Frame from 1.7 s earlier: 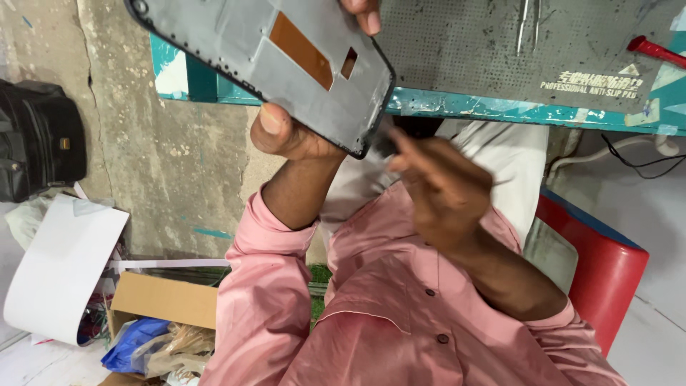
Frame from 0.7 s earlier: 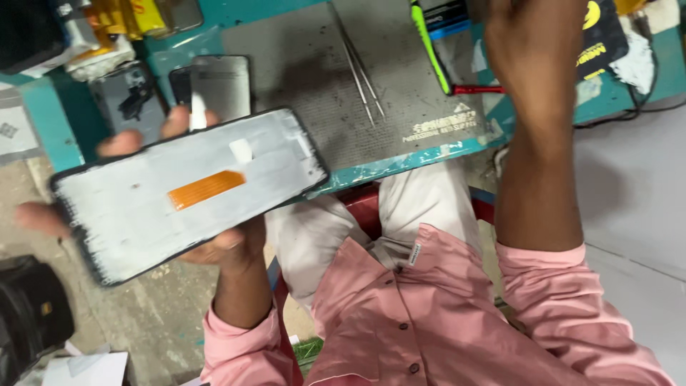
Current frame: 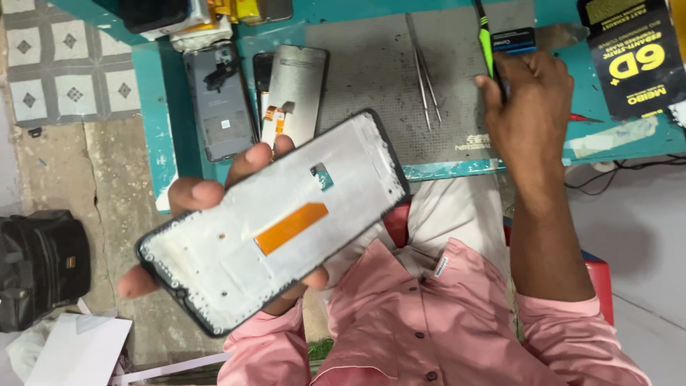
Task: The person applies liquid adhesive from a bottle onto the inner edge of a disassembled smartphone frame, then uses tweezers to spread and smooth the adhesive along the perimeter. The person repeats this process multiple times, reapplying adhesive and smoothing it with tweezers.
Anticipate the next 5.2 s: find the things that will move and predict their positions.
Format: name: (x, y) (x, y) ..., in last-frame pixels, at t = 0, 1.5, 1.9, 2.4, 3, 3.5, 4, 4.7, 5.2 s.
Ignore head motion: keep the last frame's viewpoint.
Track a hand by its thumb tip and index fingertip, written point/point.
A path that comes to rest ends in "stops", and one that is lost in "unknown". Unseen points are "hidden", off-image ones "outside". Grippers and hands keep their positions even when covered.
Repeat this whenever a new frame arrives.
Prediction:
gray smartphone frame with orange flex cable: (277, 223) (298, 207) (294, 200) (292, 209) (291, 210) (285, 206) (279, 204) (267, 199) (259, 193)
dark adhesive bottle with needle tip: hidden hidden (414, 11) (409, 23) (412, 27) (412, 28) (413, 34) (415, 41) (414, 43)
left hand: (124, 277)/(203, 190) (177, 264)/(247, 175) (149, 228)/(249, 153) (137, 238)/(242, 161) (137, 240)/(244, 162) (140, 248)/(239, 155) (130, 246)/(224, 155) (123, 241)/(217, 154) (116, 237)/(208, 154)

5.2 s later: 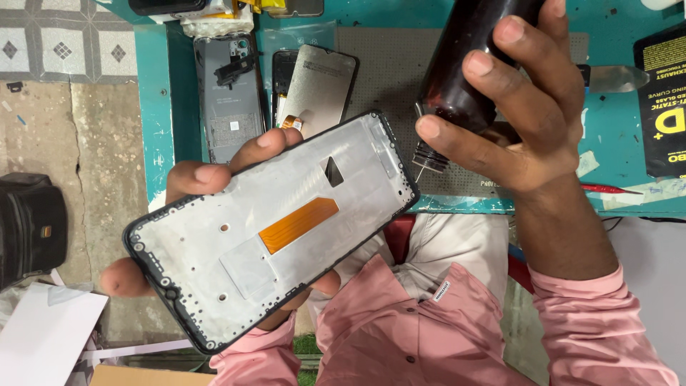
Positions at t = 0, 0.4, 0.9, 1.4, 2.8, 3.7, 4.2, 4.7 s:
gray smartphone frame with orange flex cable: (274, 231) (270, 227) (354, 168) (380, 152) (361, 133) (367, 116) (380, 143) (381, 142)
metal tweezers: (471, 143) (471, 143) (471, 143) (471, 143) (451, 104) (443, 104) (451, 116) (463, 117)
left hand: (103, 275)/(221, 185) (101, 272)/(210, 181) (395, 210)/(300, 161) (399, 188)/(367, 128) (377, 189)/(332, 95) (380, 176)/(343, 72) (395, 188)/(381, 120) (395, 189)/(383, 121)
right hand: (430, 111)/(420, 128) (426, 100)/(426, 115) unknown

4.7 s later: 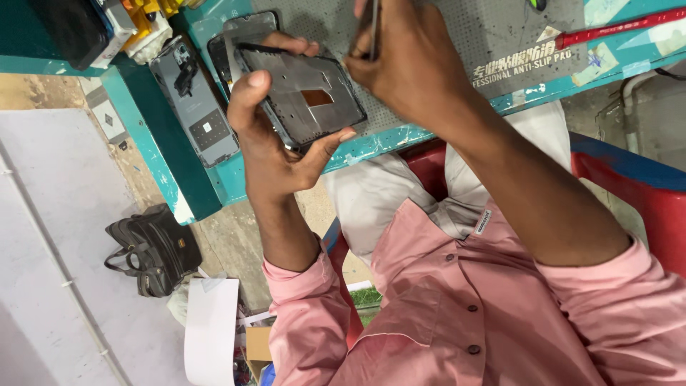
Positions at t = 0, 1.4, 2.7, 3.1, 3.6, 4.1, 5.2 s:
metal tweezers: (369, 29) (379, 48) (374, 43) (365, 40) (370, 41) (371, 40) (359, 22)
left hand: (360, 134)/(265, 80) (358, 140)/(259, 84) (357, 144)/(255, 90) (356, 142)/(254, 92) (355, 142)/(257, 91) stops
right hand: (348, 50)/(365, 4) (360, 85)/(375, 40) (354, 77)/(372, 34) (352, 71)/(365, 32) (358, 74)/(368, 35) (352, 67)/(363, 24) (340, 46)/(359, 9)

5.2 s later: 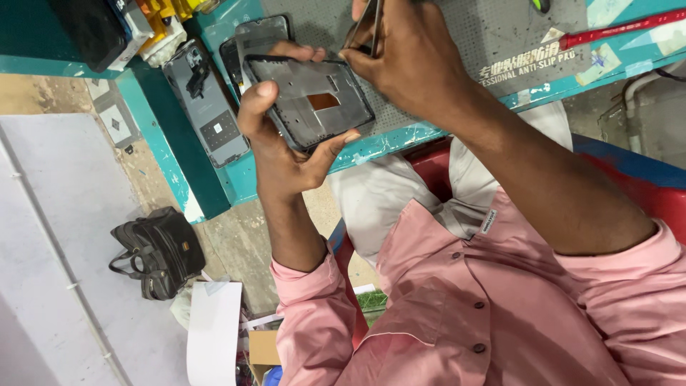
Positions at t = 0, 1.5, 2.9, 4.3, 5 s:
metal tweezers: (368, 26) (386, 26) outside (366, 11) (364, 12)
left hand: (365, 136)/(272, 88) (369, 132)/(288, 80) (366, 135)/(279, 82) (359, 137)/(264, 82) (360, 137)/(269, 84)
right hand: (348, 49)/(367, 13) (400, 27)/(394, 0) (371, 41)/(391, 3) (347, 53)/(355, 17) (350, 65)/(354, 25)

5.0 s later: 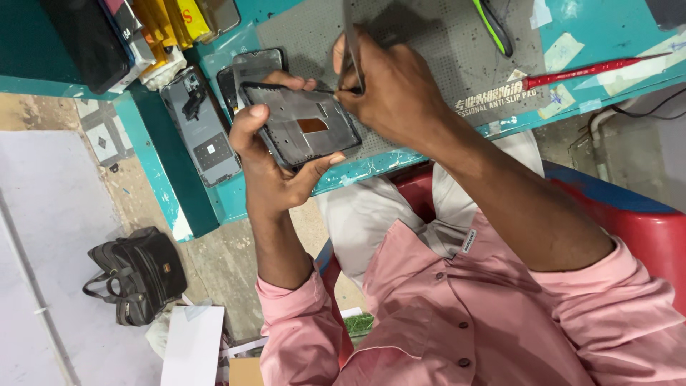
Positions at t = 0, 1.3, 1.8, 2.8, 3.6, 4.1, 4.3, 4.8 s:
gray smartphone frame with orange flex cable: (302, 124) (301, 126) (300, 127) (300, 129) (298, 129) (297, 130) (296, 131) (310, 160)
metal tweezers: (352, 48) (418, 72) (386, 59) (368, 64) (359, 70) (432, 135) (445, 161) (432, 180)
left hand: (348, 160)/(264, 110) (348, 162)/(265, 116) (347, 164)/(264, 117) (346, 167)/(264, 120) (345, 169)/(258, 119) (345, 169)/(259, 121) (343, 171)/(257, 126) (288, 191)/(305, 124)
right hand: (339, 94)/(343, 60) (375, 117)/(393, 96) (363, 95)/(376, 69) (351, 96)/(359, 68) (344, 102)/(350, 78) (384, 147)/(387, 127) (409, 155)/(406, 132) (410, 175)/(401, 151)

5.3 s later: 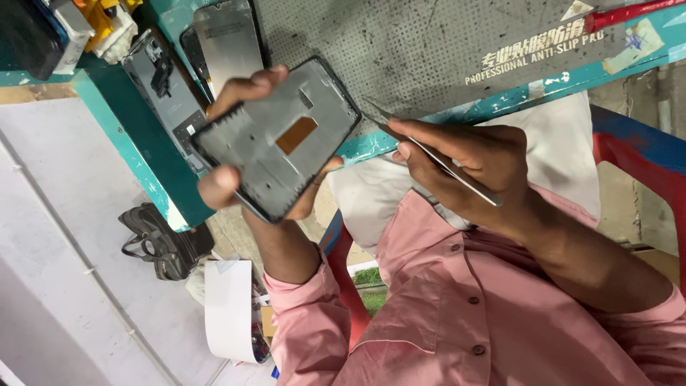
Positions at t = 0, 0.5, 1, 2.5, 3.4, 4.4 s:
gray smartphone frame with orange flex cable: (280, 139) (273, 130) (276, 132) (271, 113) (269, 121) (270, 127)
metal tweezers: (434, 154) (430, 160) (432, 154) (386, 123) (411, 173) (432, 158)
left hand: (261, 185)/(268, 98) (339, 158)/(234, 118) (348, 161)/(240, 144) (339, 154)/(207, 116) (343, 154)/(223, 123) (270, 155)/(271, 92)
right hand: (407, 151)/(399, 116) (399, 156)/(396, 122) (397, 153)/(389, 121) (365, 116)/(355, 86) (402, 157)/(396, 154) (415, 179)/(409, 143)

